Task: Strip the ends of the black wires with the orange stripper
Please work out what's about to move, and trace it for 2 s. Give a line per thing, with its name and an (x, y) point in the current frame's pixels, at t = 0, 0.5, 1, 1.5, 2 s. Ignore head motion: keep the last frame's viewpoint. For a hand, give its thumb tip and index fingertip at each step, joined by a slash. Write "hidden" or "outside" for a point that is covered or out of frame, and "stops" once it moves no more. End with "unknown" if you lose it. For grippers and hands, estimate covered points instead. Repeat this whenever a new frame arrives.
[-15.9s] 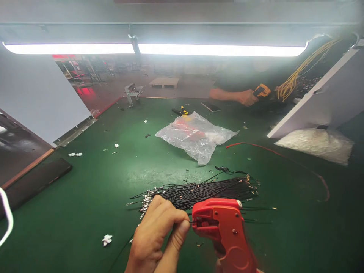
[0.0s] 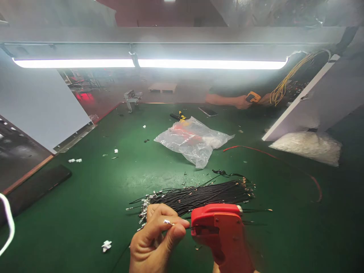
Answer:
black wire with metal terminal: (183, 226) (182, 225) (181, 224) (180, 224) (177, 221)
left hand: (182, 225)/(185, 226) (183, 221)/(184, 232) (188, 223)/(188, 234) (182, 212)/(173, 232) (184, 215)/(172, 234)
right hand: (231, 233)/(208, 214) (231, 238)/(206, 219) (231, 224)/(201, 223) (205, 234)/(191, 236) (210, 231)/(195, 228)

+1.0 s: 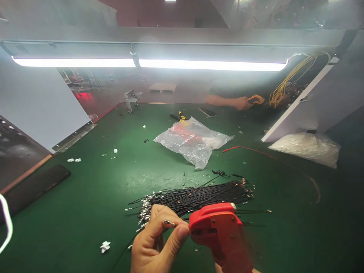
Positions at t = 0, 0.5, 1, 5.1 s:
black wire with metal terminal: (181, 225) (179, 225) (177, 222) (177, 219)
left hand: (188, 224)/(187, 235) (182, 214)/(173, 233) (183, 216)/(172, 235) (176, 211)/(175, 204)
right hand: (230, 225)/(201, 224) (205, 235)/(191, 237) (209, 232)/(194, 229) unknown

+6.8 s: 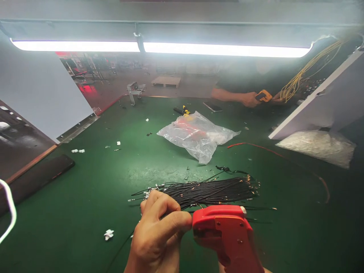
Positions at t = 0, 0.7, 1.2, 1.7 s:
orange wire stripper: (229, 236) (230, 230) (228, 231) (238, 214)
left hand: (178, 216)/(189, 227) (178, 214)/(188, 225) (177, 211)/(188, 219) (175, 208)/(184, 214)
right hand: (222, 237)/(208, 220) (220, 226)/(202, 226) (214, 216)/(198, 219) (258, 265)/(218, 250)

